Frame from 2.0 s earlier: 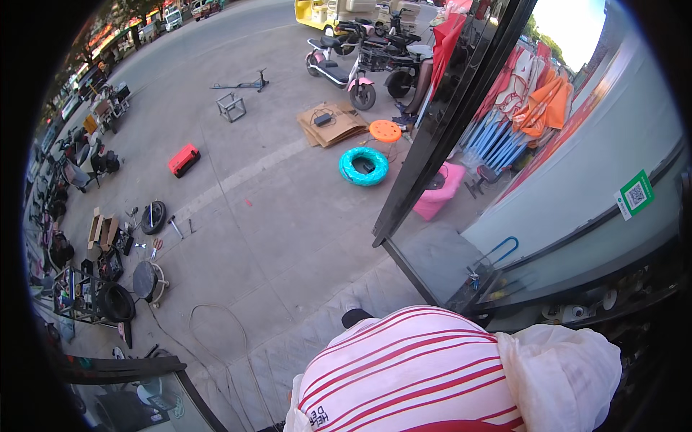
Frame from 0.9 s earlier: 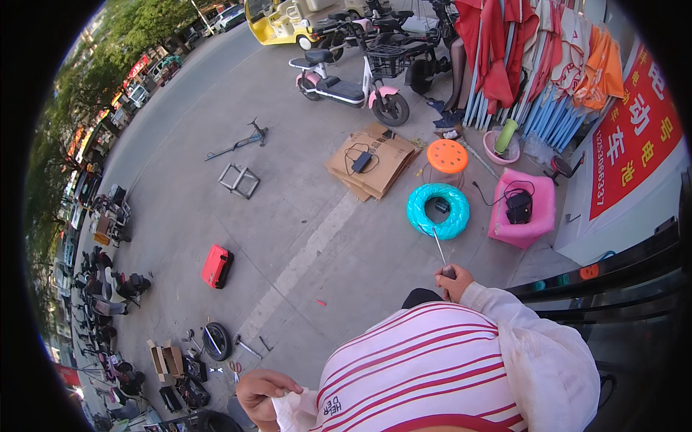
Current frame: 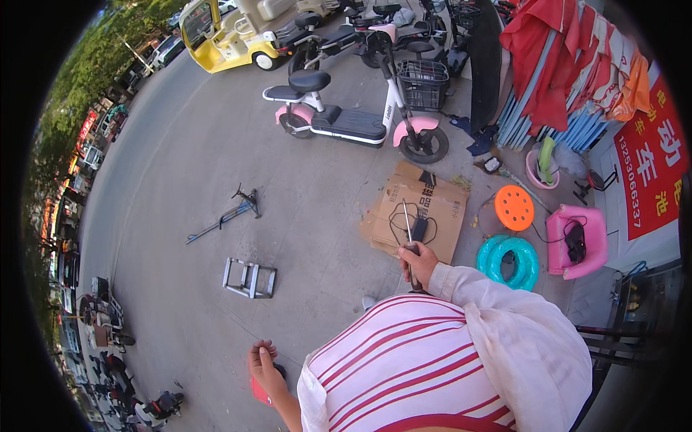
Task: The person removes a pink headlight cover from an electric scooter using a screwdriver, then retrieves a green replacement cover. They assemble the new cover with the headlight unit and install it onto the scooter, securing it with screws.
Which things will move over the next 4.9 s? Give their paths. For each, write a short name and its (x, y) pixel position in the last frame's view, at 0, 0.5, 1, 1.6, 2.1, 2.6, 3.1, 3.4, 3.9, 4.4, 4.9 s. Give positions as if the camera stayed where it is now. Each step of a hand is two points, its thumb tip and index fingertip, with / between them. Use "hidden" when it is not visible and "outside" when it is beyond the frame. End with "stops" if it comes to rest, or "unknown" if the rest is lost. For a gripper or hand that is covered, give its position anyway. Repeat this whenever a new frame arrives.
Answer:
screwdriver: (411, 244) (367, 139) (354, 44) (352, 22) stops
left hand: (261, 348)/(263, 342) (247, 144)/(251, 139) (294, 56)/(299, 53) (370, 28)/(378, 24) (371, 30)/(378, 24) (372, 29)/(380, 25) (373, 28)/(378, 24) (373, 28)/(378, 25) (376, 31)/(387, 22) stops
right hand: (400, 250)/(400, 253) (356, 141)/(355, 141) (343, 47)/(338, 50) (341, 22)/(340, 24) stops

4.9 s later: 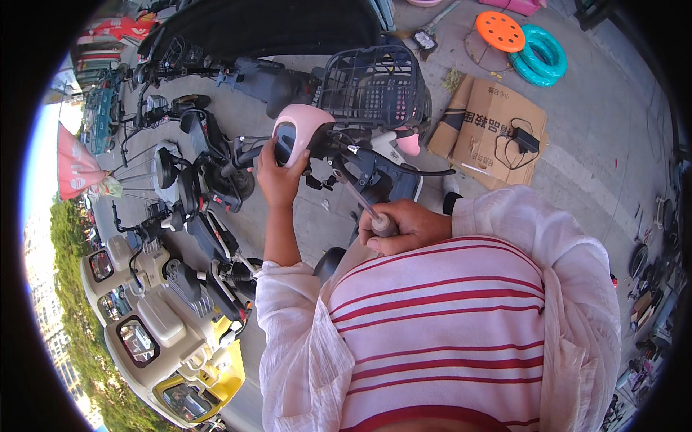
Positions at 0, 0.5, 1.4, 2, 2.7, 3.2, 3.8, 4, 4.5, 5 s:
screwdriver: (372, 213) (379, 196) (320, 124) (318, 130) (319, 119) (324, 116) (332, 99) (358, 74) (495, 124) (516, 156)
pink headlight cover: (302, 132) (307, 126) (300, 138) (298, 138) (301, 133) (301, 129) (302, 113) (321, 65) (475, 83) (507, 104)
left hand: (306, 153)/(273, 139) (317, 129)/(281, 102) (260, 137)/(259, 138) (270, 165)/(275, 166) (276, 143)/(281, 143) (277, 120)/(281, 110) (272, 102)/(281, 104) (250, 101)/(262, 99) (314, 163)/(281, 146) (297, 178)/(295, 169)
right hand: (372, 247)/(370, 241) (376, 231)/(370, 229) (335, 134)/(323, 117) (331, 129)/(316, 110) (331, 123)/(319, 108) (336, 126)/(329, 112) (335, 114)/(332, 100) (347, 86)/(347, 80) (483, 115)/(477, 108) (508, 142)/(502, 133)

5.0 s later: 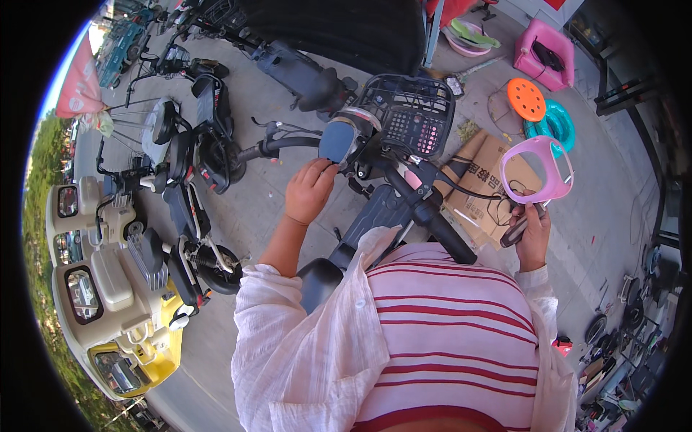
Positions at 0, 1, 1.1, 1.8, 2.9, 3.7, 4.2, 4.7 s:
screwdriver: (533, 214) (529, 217) (529, 216) (529, 220) (553, 263) (604, 351) (644, 317) (667, 273)
pink headlight cover: (536, 171) (530, 175) (530, 175) (529, 178) (562, 220) (617, 328) (651, 290) (670, 265)
left hand: (331, 177)/(336, 167) (269, 131)/(259, 122) (267, 134)/(253, 122) (317, 136)/(320, 132) (391, 259)/(393, 246) (608, 332)/(609, 327) (653, 280)/(647, 280) (663, 266)/(675, 254)
right hand: (530, 201)/(526, 192) (524, 209)/(521, 199) (524, 209)/(521, 200) (525, 210)/(521, 203) (549, 257)/(541, 247) (605, 347)/(608, 338) (644, 312)/(645, 309) (665, 278)/(669, 272)

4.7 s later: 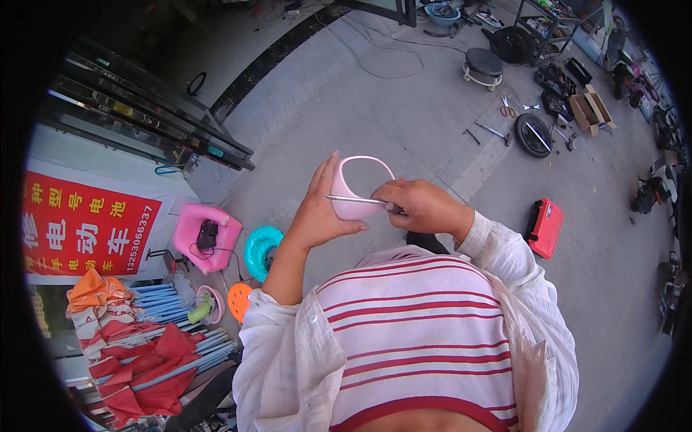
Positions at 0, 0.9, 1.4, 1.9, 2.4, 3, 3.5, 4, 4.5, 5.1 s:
screwdriver: (381, 203) (297, 22) (250, 12) (187, 26) (151, 45) (128, 75) (127, 82) (116, 98) (111, 109) (110, 109)
pink headlight cover: (361, 188) (207, 55) (182, 55) (158, 52) (143, 52) (126, 80) (124, 88) (113, 105) (108, 114) (107, 115)
green headlight unit: hidden hidden hidden hidden hidden hidden (64, 108) (50, 136) (42, 154) (51, 129)
left hand: (363, 226)/(333, 153) (190, 65)/(213, 50) (170, 62)/(183, 52) (147, 58)/(156, 56) (136, 56)/(141, 54) (127, 95)/(128, 98) (79, 110)/(76, 114) (50, 144)/(47, 147) (42, 156)/(40, 158) (52, 129)/(49, 133)
right hand: (393, 211)/(376, 198) (293, 24)/(292, 26) (247, 14)/(247, 14) (185, 30)/(184, 32) (151, 45)/(151, 49) (128, 75)/(129, 78) (126, 83)/(127, 86) (115, 100)/(116, 101) (109, 111)/(110, 112) (108, 111)/(109, 111)

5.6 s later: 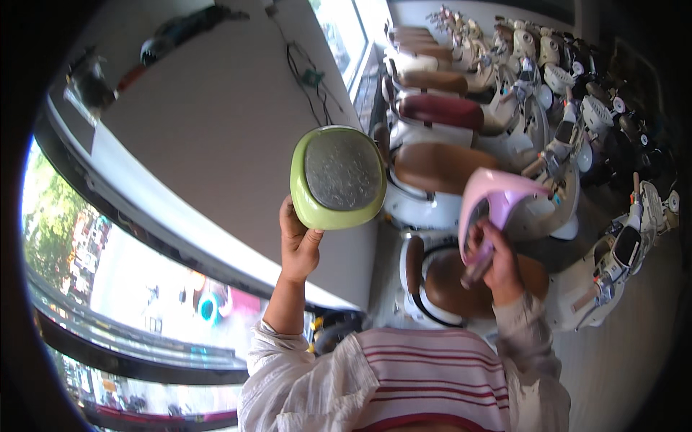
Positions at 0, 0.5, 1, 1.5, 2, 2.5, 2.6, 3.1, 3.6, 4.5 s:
screwdriver: (486, 253) (342, 312) (281, 384) (255, 399) (264, 389) (254, 391) (254, 389) (251, 383) (275, 377) (266, 388)
pink headlight cover: (495, 207) (359, 329) (301, 397) (252, 421) (266, 410) (232, 382) (235, 378) (242, 386) (271, 380) (265, 396)
green headlight unit: (337, 178) (328, 367) (279, 427) (285, 418) (280, 414) (288, 423) (282, 422) (271, 419) (268, 420) (267, 427)
left hand: (323, 226)/(297, 191) (310, 383)/(307, 356) (292, 431)/(273, 424) (302, 429)/(281, 418) (290, 425)/(267, 419) (256, 416)/(261, 398) (251, 416)/(252, 399) (259, 412)/(260, 400) (274, 431)/(254, 419) outside/(259, 428)
right hand: (488, 226)/(478, 225) (347, 338)/(328, 329) (292, 403)/(295, 405) (258, 413)/(259, 417) (271, 405)/(273, 408) (246, 389)/(253, 399) (246, 385)/(253, 396) (252, 390)/(257, 400) (280, 388)/(287, 394) (274, 400)/(283, 404)

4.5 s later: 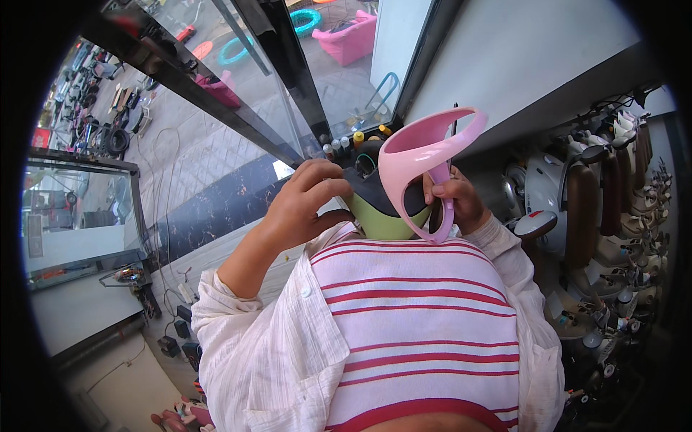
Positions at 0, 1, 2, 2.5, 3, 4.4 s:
screwdriver: (450, 167) (455, 176) (430, 190) (422, 190) (447, 177) (200, 229)
pink headlight cover: (427, 167) (413, 166) (373, 185) (367, 192) (408, 135) (217, 260)
green headlight unit: (384, 202) (380, 198) (364, 211) (363, 216) (317, 167) (168, 238)
left hand: (346, 212)/(350, 185) (344, 188)/(351, 160) (341, 179)/(348, 170) (344, 201)/(348, 180) (291, 161)/(315, 154) (172, 251)/(179, 234)
right hand: (443, 189)/(434, 200) (438, 190)/(425, 199) (410, 201)/(402, 183) (410, 207)/(405, 198) (433, 153)/(419, 162) (192, 245)/(174, 221)

